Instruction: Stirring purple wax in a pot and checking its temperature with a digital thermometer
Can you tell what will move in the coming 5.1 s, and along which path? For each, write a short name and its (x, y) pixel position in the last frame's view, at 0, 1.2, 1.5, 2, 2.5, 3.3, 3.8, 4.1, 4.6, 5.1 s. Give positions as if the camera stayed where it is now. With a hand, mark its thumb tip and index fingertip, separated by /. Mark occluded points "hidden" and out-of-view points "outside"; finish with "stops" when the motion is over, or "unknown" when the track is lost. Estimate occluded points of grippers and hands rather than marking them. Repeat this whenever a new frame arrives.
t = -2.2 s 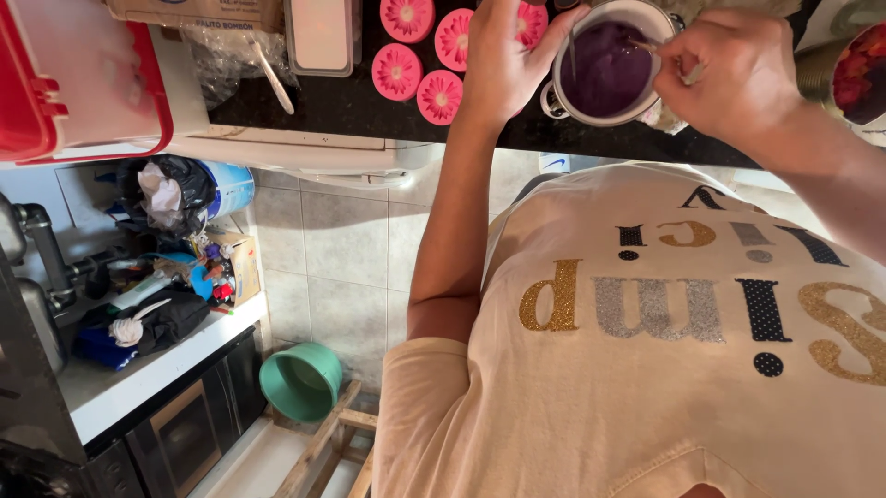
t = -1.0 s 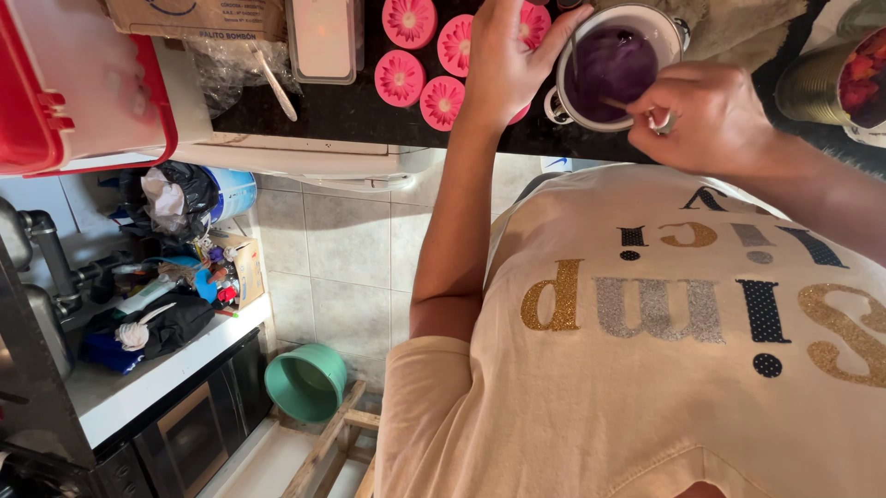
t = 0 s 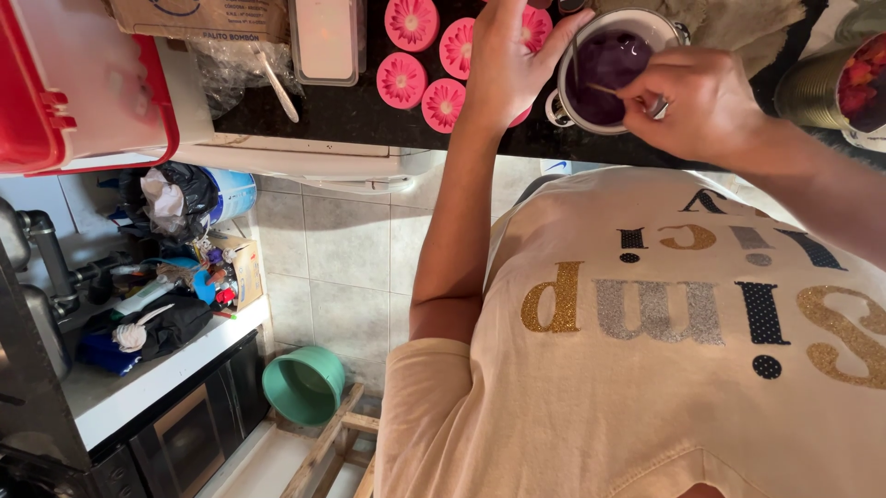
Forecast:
thin wooden stirring stick: (608, 90) (630, 98) (614, 71) (611, 95) (636, 64) (632, 90) (605, 94) (609, 100) (635, 62) (621, 62)
right hand: (633, 86)/(627, 92) (647, 83)/(646, 92) (637, 66)/(626, 73) (637, 78)/(629, 86) (648, 58)/(643, 63) (648, 71)/(649, 84) (635, 91)/(625, 98) (635, 88)/(626, 96) (654, 68)/(648, 72) (641, 62)/(634, 73)

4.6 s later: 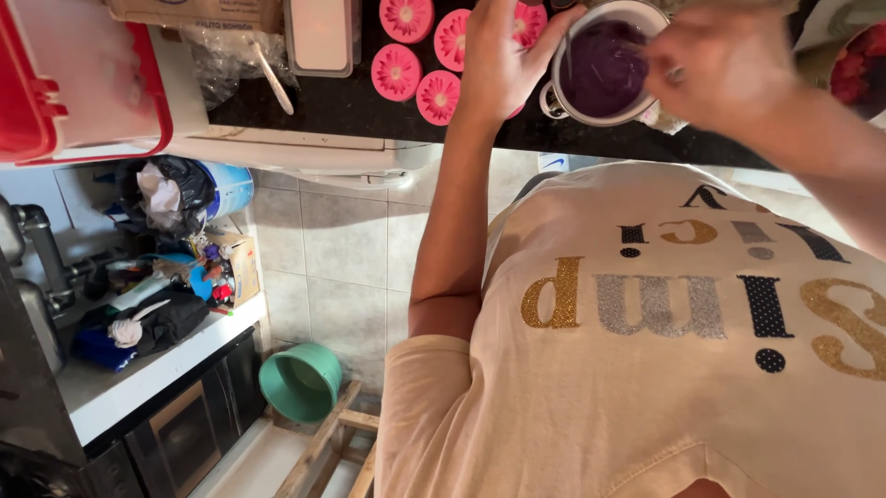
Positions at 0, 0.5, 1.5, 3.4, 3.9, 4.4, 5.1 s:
thin wooden stirring stick: (637, 50) (623, 50) (642, 67) (644, 49) (628, 88) (623, 51) (625, 96)
right hand: (655, 56)/(649, 60) (643, 50)/(635, 61) (664, 58)/(658, 67) (662, 43)/(655, 49) (647, 70)/(638, 72) (646, 51)/(631, 52) (636, 73)/(640, 81)

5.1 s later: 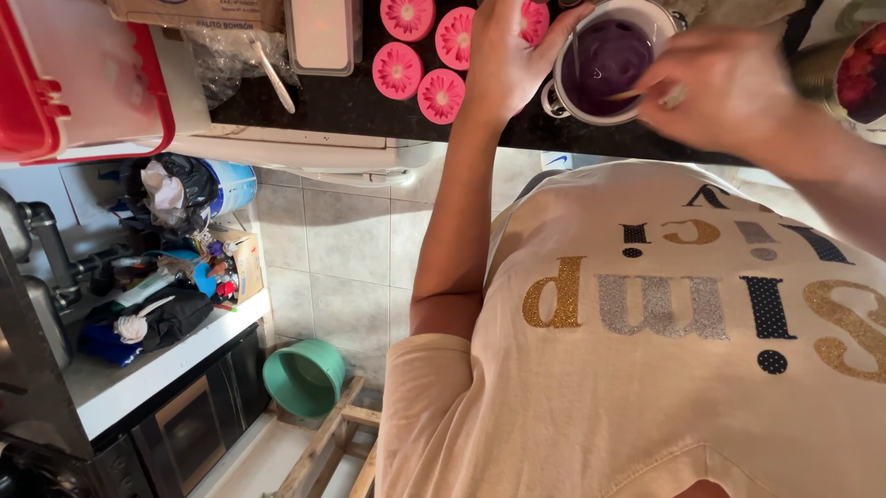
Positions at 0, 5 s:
right hand: (638, 72)/(642, 80) (659, 60)/(648, 74)

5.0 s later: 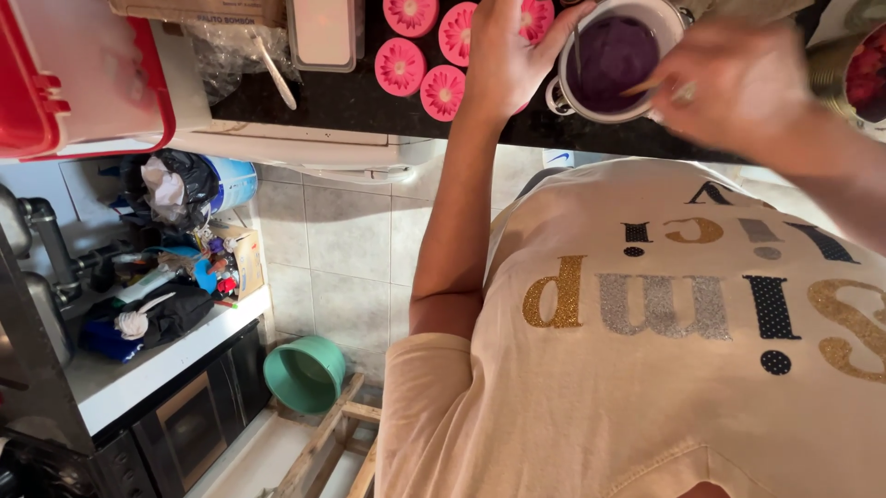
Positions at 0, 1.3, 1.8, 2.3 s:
thin wooden stirring stick: (641, 87) (657, 66) (620, 83) (626, 59)
right hand: (665, 56)/(653, 70) (674, 44)/(666, 57) (652, 61)/(640, 76) (649, 59)/(641, 68)

